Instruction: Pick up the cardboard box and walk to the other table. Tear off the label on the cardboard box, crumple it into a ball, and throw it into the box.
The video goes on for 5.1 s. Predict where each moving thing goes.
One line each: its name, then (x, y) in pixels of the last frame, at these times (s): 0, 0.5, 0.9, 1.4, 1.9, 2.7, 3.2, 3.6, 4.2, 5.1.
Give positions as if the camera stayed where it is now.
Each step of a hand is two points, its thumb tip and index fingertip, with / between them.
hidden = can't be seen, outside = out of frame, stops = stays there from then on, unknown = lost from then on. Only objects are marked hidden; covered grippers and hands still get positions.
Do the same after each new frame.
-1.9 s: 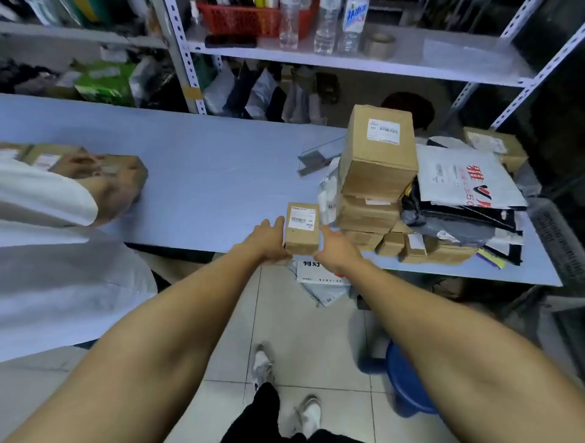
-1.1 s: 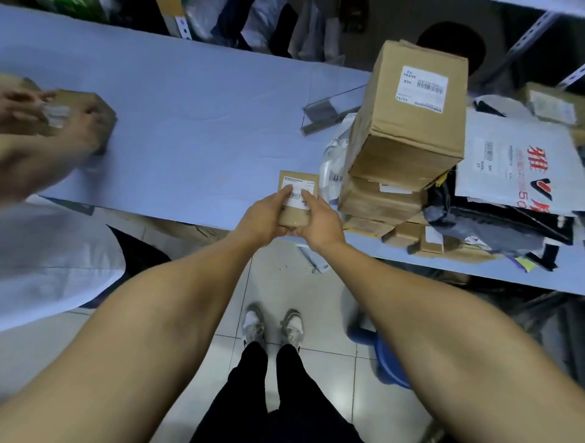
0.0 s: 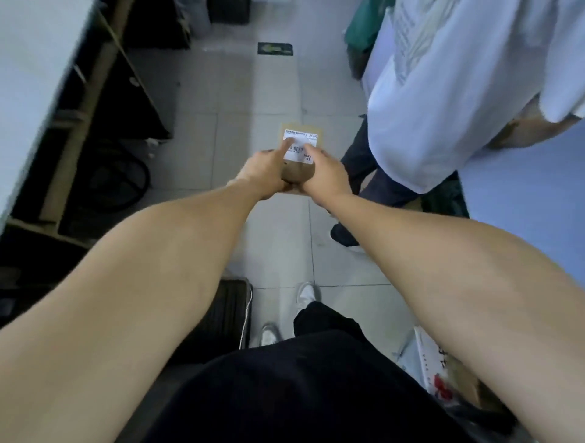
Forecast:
small cardboard box with white label: (300, 154) (224, 80) (194, 24) outside outside outside outside outside stops
left hand: (290, 182)/(293, 140) (237, 107)/(215, 73) (208, 50)/(182, 20) outside outside outside outside outside stops
right hand: (300, 178)/(302, 149) (244, 104)/(230, 71) (210, 44)/(198, 15) outside outside outside outside outside outside outside

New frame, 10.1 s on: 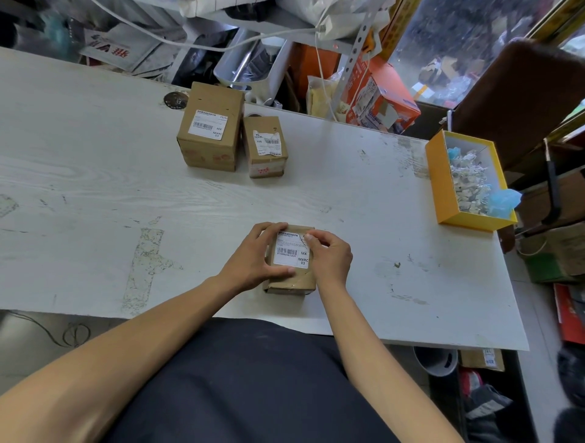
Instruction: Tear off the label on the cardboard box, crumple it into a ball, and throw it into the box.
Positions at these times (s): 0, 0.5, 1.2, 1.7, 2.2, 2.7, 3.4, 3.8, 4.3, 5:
left hand: (295, 270)/(285, 223) (294, 269)/(284, 223) (295, 269)/(285, 223) (292, 260)/(287, 220) (289, 255)/(289, 222) (282, 246)/(294, 220) (281, 244)/(299, 221) (283, 244)/(299, 221) (289, 247)/(294, 235) (287, 250)/(297, 224)
right hand: (310, 235)/(308, 233) (309, 232)/(308, 232) (311, 233)/(310, 230) (313, 236)/(311, 230) (296, 261)/(314, 214) (282, 272)/(322, 215) stops

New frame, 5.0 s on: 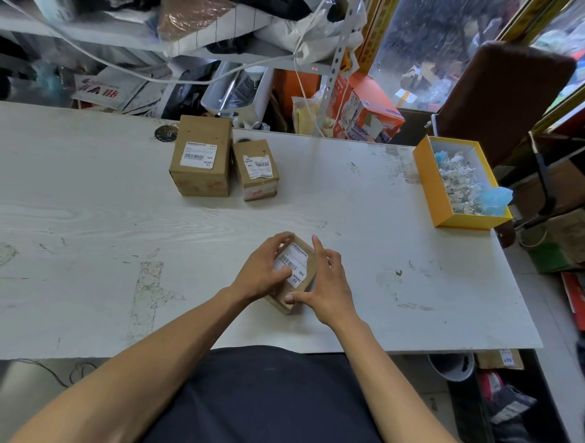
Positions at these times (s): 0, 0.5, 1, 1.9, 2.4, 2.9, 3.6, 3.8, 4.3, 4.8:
small cardboard box with white label: (291, 272) (292, 272) (291, 271) (296, 274) (320, 272) (330, 270) stops
left hand: (286, 270)/(294, 243) (289, 267)/(294, 243) (291, 266)/(292, 244) (290, 243)/(290, 243) (306, 243)/(306, 244) (315, 250)/(320, 241) (311, 242)/(313, 243) (312, 243)/(314, 243) (316, 246)/(321, 247) (312, 246)/(319, 243)
right hand: (285, 296)/(316, 234) (285, 297)/(316, 234) (284, 297)/(316, 234) (293, 298)/(321, 233) (316, 302)/(341, 236) (330, 298)/(342, 235) stops

